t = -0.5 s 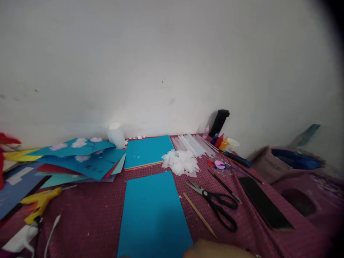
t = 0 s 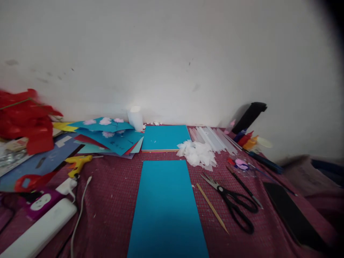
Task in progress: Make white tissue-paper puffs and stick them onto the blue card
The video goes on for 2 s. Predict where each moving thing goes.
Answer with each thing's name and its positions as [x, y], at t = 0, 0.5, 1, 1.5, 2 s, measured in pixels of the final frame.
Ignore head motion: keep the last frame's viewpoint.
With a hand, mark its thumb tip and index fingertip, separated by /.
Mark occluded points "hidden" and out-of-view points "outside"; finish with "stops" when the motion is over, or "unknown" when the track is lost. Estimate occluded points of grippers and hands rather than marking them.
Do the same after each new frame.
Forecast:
black marker with blue end: hidden hidden [176, 217] [192, 214] [214, 180]
black marker cap: hidden [134, 210] [157, 215] [164, 219] [153, 183]

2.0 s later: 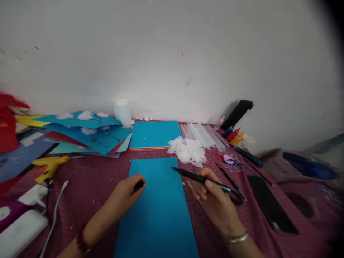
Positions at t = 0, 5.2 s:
black marker with blue end: [203, 180] [254, 162]
right hand: [206, 180]/[202, 176] [254, 158]/[254, 162]

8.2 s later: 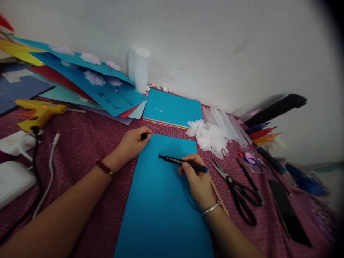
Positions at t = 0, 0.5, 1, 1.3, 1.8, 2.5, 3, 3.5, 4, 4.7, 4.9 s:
black marker with blue end: [184, 163] [226, 174] [213, 182] [213, 182] [213, 187] [214, 190] [214, 189] [214, 188] [232, 184] [227, 216] [208, 216]
black marker cap: [144, 136] [141, 136] [141, 135] [141, 135] [141, 135] [142, 136] [142, 135] [141, 135] [142, 134] [143, 223] hidden
left hand: [150, 136]/[152, 137] [151, 136]/[151, 136] [151, 136]/[151, 136] [151, 136]/[151, 136] [152, 136]/[151, 136] [152, 136]/[151, 136] [152, 136]/[152, 136] [152, 137]/[152, 136] [152, 136]/[151, 135] [141, 206]/[149, 209] outside/[161, 254]
right hand: [183, 162]/[183, 161] [229, 174]/[227, 171] [213, 183]/[212, 180] [212, 183]/[211, 179] [211, 187]/[210, 184] [213, 190]/[212, 187] [214, 190]/[212, 187] [213, 188]/[212, 185] [236, 186]/[231, 181] [229, 217]/[224, 209] [207, 219]/[201, 207]

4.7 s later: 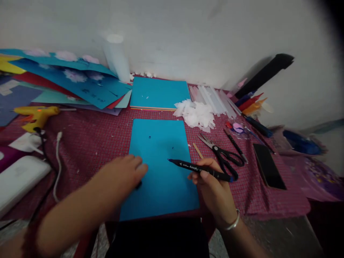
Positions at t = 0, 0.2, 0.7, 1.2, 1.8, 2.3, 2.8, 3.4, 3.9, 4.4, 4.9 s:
black marker with blue end: [200, 170] [186, 172] [170, 175] [170, 177] [170, 177] [170, 177] [211, 185] [206, 195] [203, 195] stops
left hand: [136, 174]/[143, 176] [148, 214]/[157, 204] [151, 216]/[158, 206] [152, 213]/[157, 206] [153, 213]/[157, 205] [153, 214]/[157, 205] [152, 216]/[158, 204] [149, 213]/[158, 205] [150, 210]/[158, 204] stops
right hand: [202, 170]/[199, 165] [186, 174]/[182, 168] [165, 176]/[164, 169] [167, 177]/[163, 171] [167, 178]/[165, 171] [167, 178]/[164, 171] [216, 184]/[207, 179] [201, 193]/[198, 187] [199, 195]/[197, 188] [198, 194]/[196, 189] [196, 194]/[194, 187]

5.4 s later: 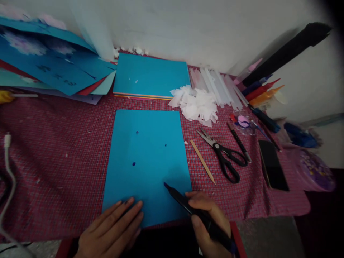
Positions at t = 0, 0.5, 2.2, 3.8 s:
black marker with blue end: [200, 216] [198, 211] [198, 229] hidden
left hand: [136, 224]/[145, 217] [137, 224]/[146, 217] [128, 204]/[141, 200] unknown
right hand: [194, 212]/[192, 206] [192, 209]/[190, 203] [205, 228]/[197, 220] unknown

